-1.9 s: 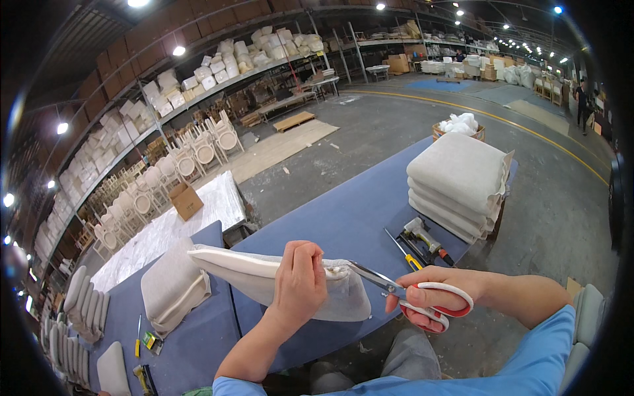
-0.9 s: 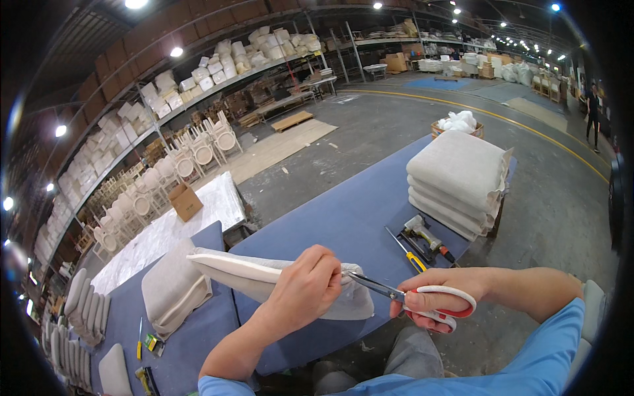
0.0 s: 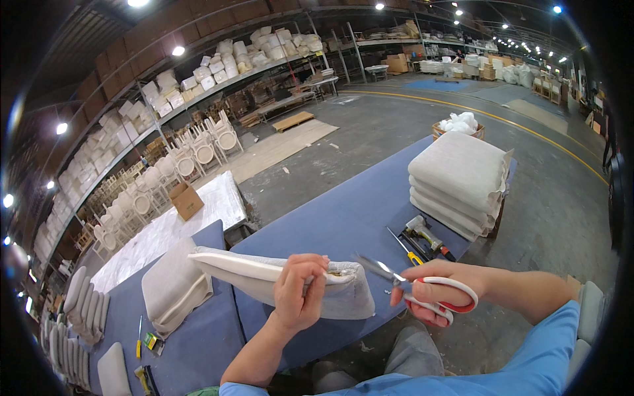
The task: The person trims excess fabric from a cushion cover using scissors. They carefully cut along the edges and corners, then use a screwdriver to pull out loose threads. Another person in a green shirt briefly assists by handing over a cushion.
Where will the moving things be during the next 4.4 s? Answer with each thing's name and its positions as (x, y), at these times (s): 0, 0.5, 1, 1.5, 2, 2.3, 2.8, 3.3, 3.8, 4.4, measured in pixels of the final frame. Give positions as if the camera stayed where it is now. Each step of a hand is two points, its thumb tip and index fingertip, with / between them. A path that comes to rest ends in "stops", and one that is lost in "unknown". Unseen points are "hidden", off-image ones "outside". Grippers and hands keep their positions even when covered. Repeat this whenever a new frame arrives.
light grey fabric-covered seat cushion: (269, 280) (279, 283) (279, 287) (273, 289) (292, 290) (280, 291) (263, 286) (271, 277) (274, 273) (275, 272)
red and white handled scissors: (414, 288) (398, 280) (377, 268) (376, 265) (368, 281) (379, 284) stops
yellow-handled screwdriver: (408, 252) (408, 252) (408, 252) (408, 252) (408, 252) (407, 246) (387, 201) (345, 196) (341, 175) (369, 168)
left hand: (326, 275)/(320, 271) (344, 296)/(340, 287) (343, 304)/(339, 304) (342, 307)/(344, 305) (333, 310)/(336, 299) (340, 311)/(336, 306) (347, 291)/(312, 270) (355, 276)/(320, 259) (356, 270)/(323, 252) (356, 269)/(322, 249)
right hand: (410, 286)/(398, 308) (380, 302)/(375, 282) (354, 284)/(355, 281) (365, 279)/(361, 277) (365, 287)/(371, 279) (407, 264)/(412, 257) (391, 217)/(385, 206) (368, 207)/(360, 188) (366, 191)/(360, 173) (378, 189)/(372, 180)

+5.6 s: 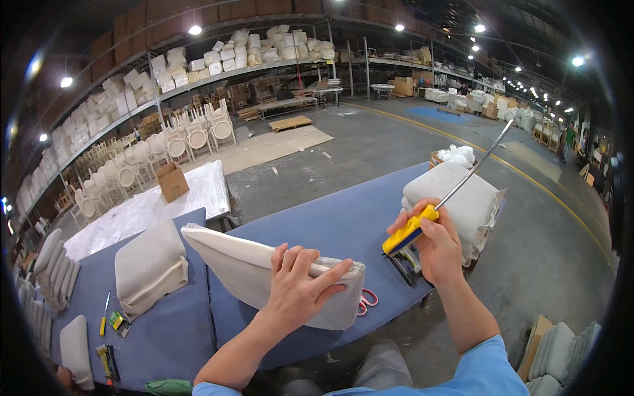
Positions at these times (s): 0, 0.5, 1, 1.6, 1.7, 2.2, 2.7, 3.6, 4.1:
light grey fabric-covered seat cushion: (263, 275) (264, 273) (263, 274) (245, 296) (241, 316) (279, 346) (292, 347) (302, 339) (310, 330)
red and white handled scissors: (365, 299) (365, 299) (365, 299) (365, 299) (365, 299) (365, 299) (365, 299) (365, 299) (378, 278)
yellow-handled screwdriver: (434, 209) (376, 250) (402, 204) (368, 317) (365, 322) (363, 284) (394, 320) (389, 269) (398, 266)
left hand: (340, 289)/(347, 265) (341, 289)/(326, 268) (339, 291)/(322, 273) (327, 334)/(307, 317) (315, 360)/(295, 345) outside/(359, 385) outside outside (251, 389)/(250, 380)
right hand: (424, 218)/(416, 208) (344, 213)/(354, 251) (372, 187)/(377, 227) (364, 305)/(356, 310) (368, 307)/(357, 311) (352, 296)/(340, 302) (384, 315)/(381, 317) (383, 278)/(389, 270) (378, 286)/(380, 276)

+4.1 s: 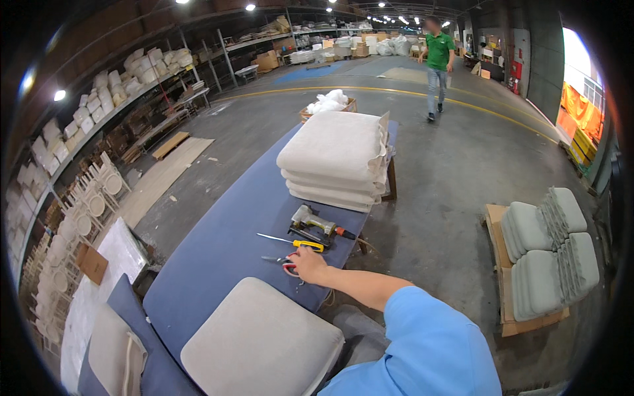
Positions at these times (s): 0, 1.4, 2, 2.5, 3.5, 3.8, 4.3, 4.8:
light grey fabric-covered seat cushion: (261, 342) (185, 368) (222, 325) (228, 325) (238, 320) (242, 324) (257, 322) (259, 328)
left hand: outside (139, 381)/(132, 365) (192, 362)/(178, 331) (213, 371)/(187, 326) (236, 317)/(220, 250) (262, 289)/(241, 229) (283, 296)/(278, 243) (272, 293)/(266, 244)
right hand: (293, 268)/(290, 258) outside (237, 267)/(223, 269) (230, 255)/(220, 256) (242, 258)/(231, 258) (248, 259)/(235, 257) (250, 273)/(239, 257) (249, 271)/(237, 256)

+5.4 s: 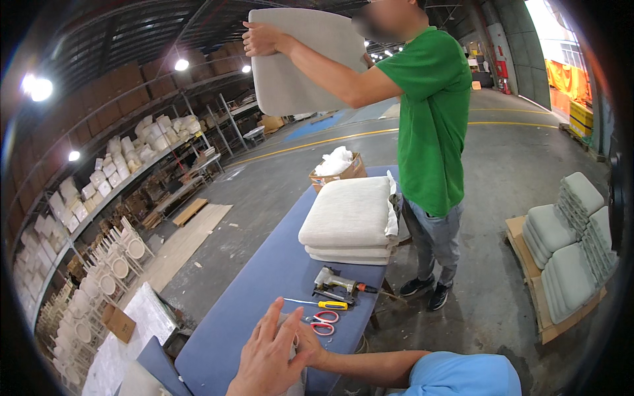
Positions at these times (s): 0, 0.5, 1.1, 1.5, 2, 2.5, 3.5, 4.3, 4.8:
light grey fabric-covered seat cushion: (295, 381) (295, 384) (275, 390) (271, 390) (297, 382) (304, 380) (301, 384) (297, 378) (294, 386)
right hand: (283, 331)/(270, 319) (290, 328)/(271, 319) (292, 332)/(274, 330) (291, 335)/(277, 332) (301, 329)/(289, 324) (303, 302)/(320, 366) (305, 341)/(327, 377) (303, 368)/(315, 381) (304, 375)/(328, 384)

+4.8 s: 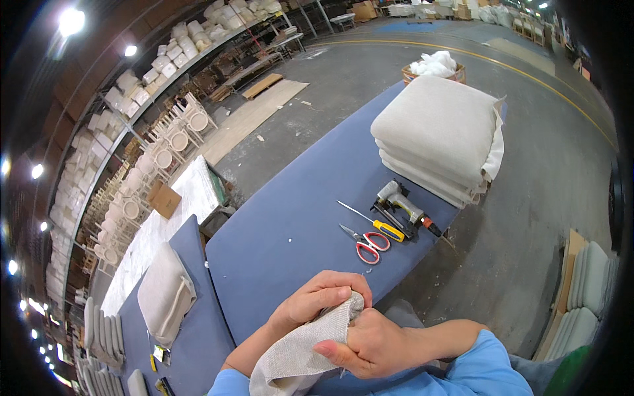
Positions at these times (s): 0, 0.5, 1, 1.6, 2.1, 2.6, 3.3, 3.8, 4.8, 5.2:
light grey fabric-covered seat cushion: (302, 351) (305, 345) (300, 338) (301, 330) (298, 333) (291, 333) (286, 332) (278, 344) (268, 337) (264, 339)
left hand: (349, 292)/(367, 306) (349, 270)/(366, 298) (340, 278)/(406, 264) (362, 260)/(399, 237) (340, 257)/(378, 252) (313, 289)/(319, 288) (312, 295)/(316, 295) (304, 312)/(298, 305) (286, 284)/(297, 290) (271, 275)/(276, 281)
right hand: (318, 351)/(342, 356) (318, 358)/(320, 357) (318, 355)/(298, 343) (314, 363)/(292, 345) (318, 358)/(301, 345) (308, 358)/(281, 340) (304, 351)/(282, 341) (305, 365)/(263, 348) (302, 354)/(260, 329) (301, 360)/(258, 343)

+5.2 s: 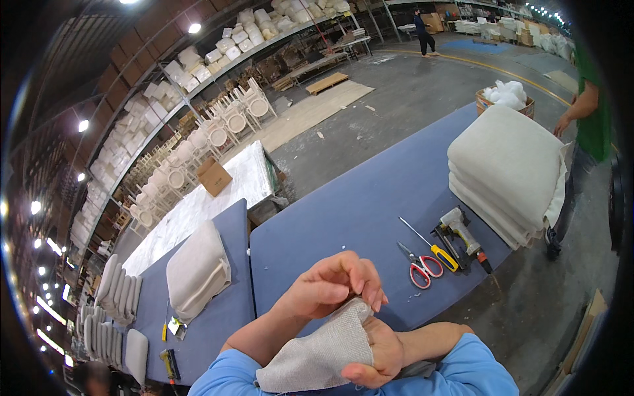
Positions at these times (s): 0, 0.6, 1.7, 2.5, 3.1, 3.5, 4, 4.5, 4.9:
light grey fabric-covered seat cushion: (319, 353) (309, 366) (297, 375) (298, 380) (303, 373) (305, 353) (308, 342) (308, 354) (320, 340)
left hand: (349, 291)/(350, 298) (345, 325)/(357, 325) (337, 339)/(342, 340) (343, 310)/(344, 336) (345, 336)/(353, 332) (337, 305)/(348, 315) (331, 290)/(345, 309) (356, 280)/(387, 270) (334, 271)/(392, 229)
right hand: (344, 377)/(306, 354) (326, 384)/(302, 366) (315, 392)/(289, 372) outside/(287, 376) (321, 390)/(295, 374) (330, 373)/(309, 363) (338, 370)/(311, 352) (330, 391)/(306, 378) (343, 377)/(318, 362)

